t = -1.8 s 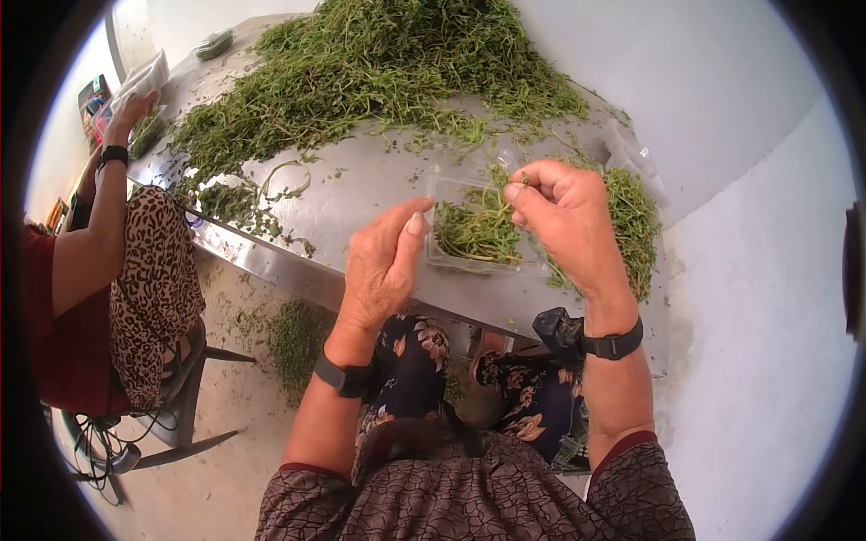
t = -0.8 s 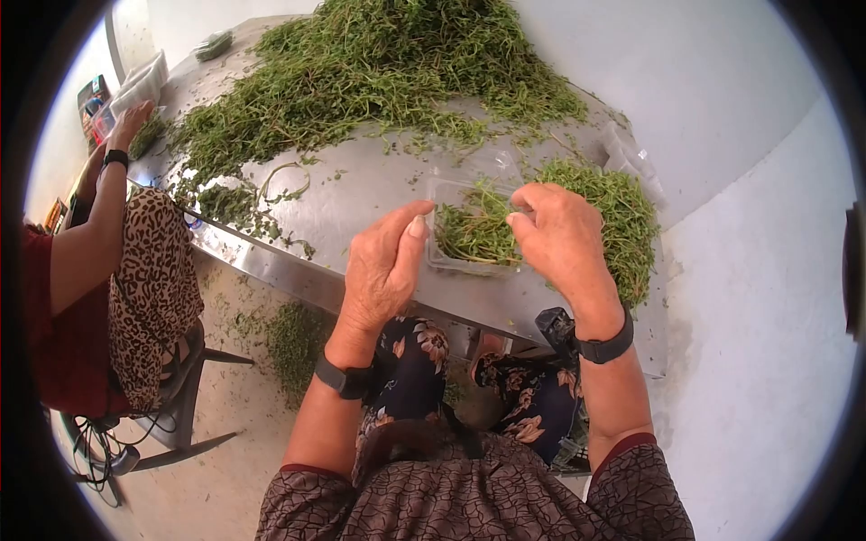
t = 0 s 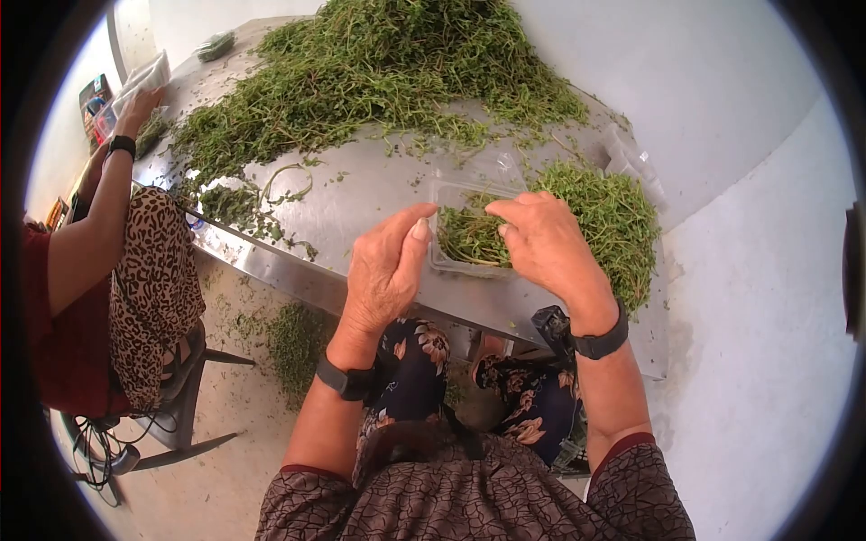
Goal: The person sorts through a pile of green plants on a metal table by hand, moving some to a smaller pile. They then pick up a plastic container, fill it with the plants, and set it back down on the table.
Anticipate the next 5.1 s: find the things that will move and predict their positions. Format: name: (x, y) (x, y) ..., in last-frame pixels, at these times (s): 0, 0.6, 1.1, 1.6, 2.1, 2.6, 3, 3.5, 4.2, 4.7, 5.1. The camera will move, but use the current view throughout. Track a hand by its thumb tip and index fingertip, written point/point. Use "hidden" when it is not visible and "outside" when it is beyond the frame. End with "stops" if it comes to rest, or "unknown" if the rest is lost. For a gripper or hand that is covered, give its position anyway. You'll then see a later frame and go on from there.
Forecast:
right hand: (508, 228)/(493, 210) (505, 230)/(483, 218) (538, 224)/(517, 206) (566, 240)/(554, 225) (622, 287)/(621, 280) (597, 287)/(608, 294) (618, 290)/(616, 294) (602, 259)/(597, 264) (525, 221)/(524, 227) (624, 257)/(626, 261) (628, 262)/(633, 253)

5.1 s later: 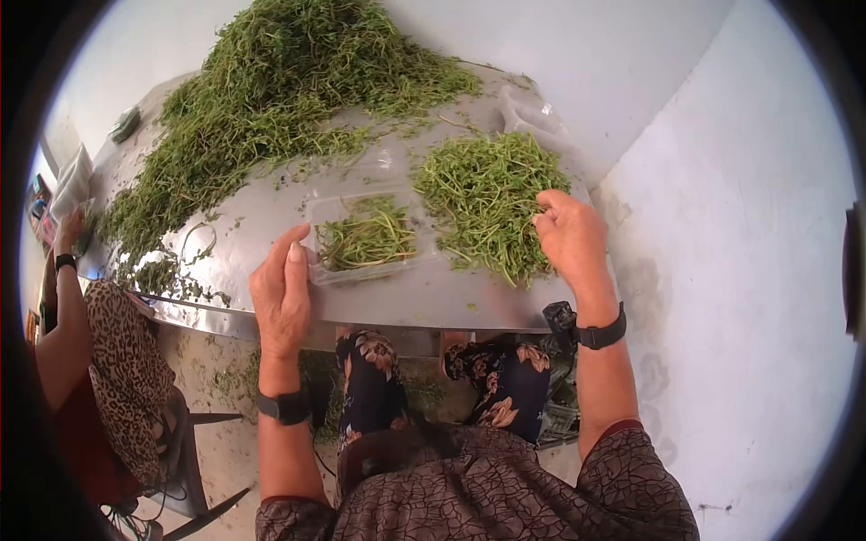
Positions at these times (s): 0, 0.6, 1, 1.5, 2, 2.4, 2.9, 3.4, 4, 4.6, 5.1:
right hand: (537, 219)/(540, 207) (541, 211)/(543, 215) (549, 205)/(549, 213) (471, 199)/(469, 207) (394, 225)/(389, 226) (494, 231)/(494, 232) (506, 272)/(517, 268) (513, 257)/(517, 265) (515, 227)/(513, 234) (532, 195)/(525, 196) (398, 223)/(397, 220)

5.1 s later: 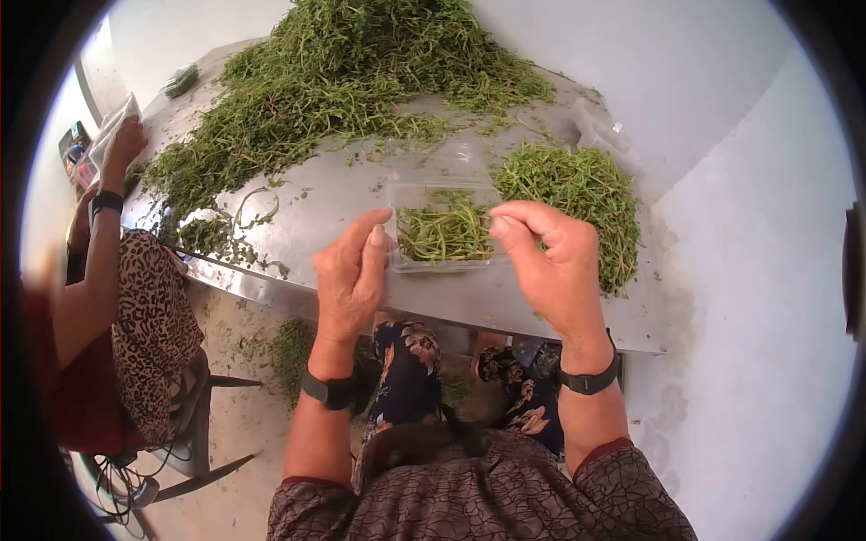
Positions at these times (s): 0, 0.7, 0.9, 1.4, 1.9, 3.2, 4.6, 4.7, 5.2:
left hand: (376, 229)/(386, 214) (371, 236)/(386, 215) (382, 240)/(400, 216) (450, 254)/(429, 246) (445, 231)/(425, 226) (495, 249)/(470, 234) (415, 249)/(417, 243) (408, 251)/(416, 237) (420, 263)/(405, 217)
right hand: (496, 223)/(493, 219) (502, 280)/(508, 246) (500, 287)/(505, 250) (501, 291)/(510, 256) (500, 292)/(509, 257) (501, 291)/(509, 255) (503, 289)/(504, 256) (507, 287)/(508, 256) (510, 285)/(516, 256)

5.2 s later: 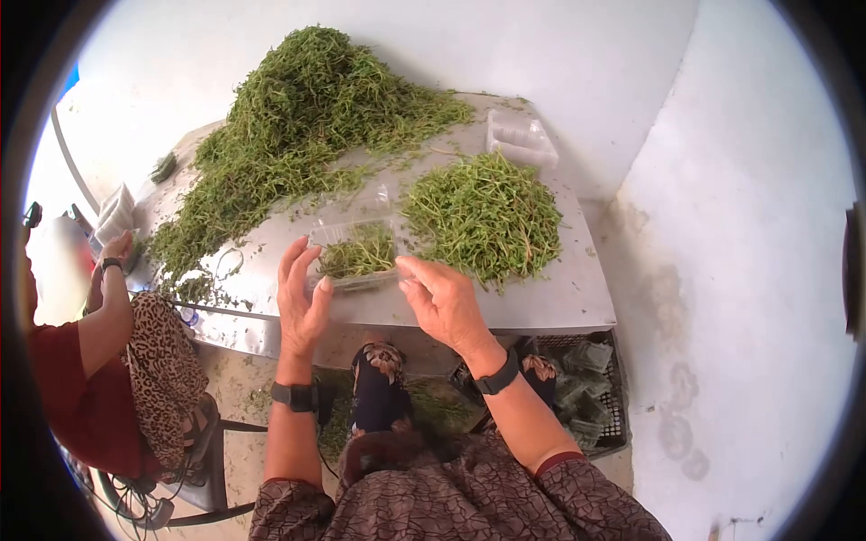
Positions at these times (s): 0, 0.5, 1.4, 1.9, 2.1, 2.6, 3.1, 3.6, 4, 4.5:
long thin plant stem: hidden hidden hidden hidden hidden hidden (517, 146) (503, 156) (477, 187) (441, 195)
right hand: (403, 286)/(401, 261) (407, 281)/(405, 258) (530, 241)/(531, 237) (539, 247)/(541, 251) (548, 250)/(545, 255) (562, 215)/(558, 221) (563, 157)/(557, 166) (538, 153)/(531, 161) (516, 182)/(515, 192) (483, 182)/(480, 190)

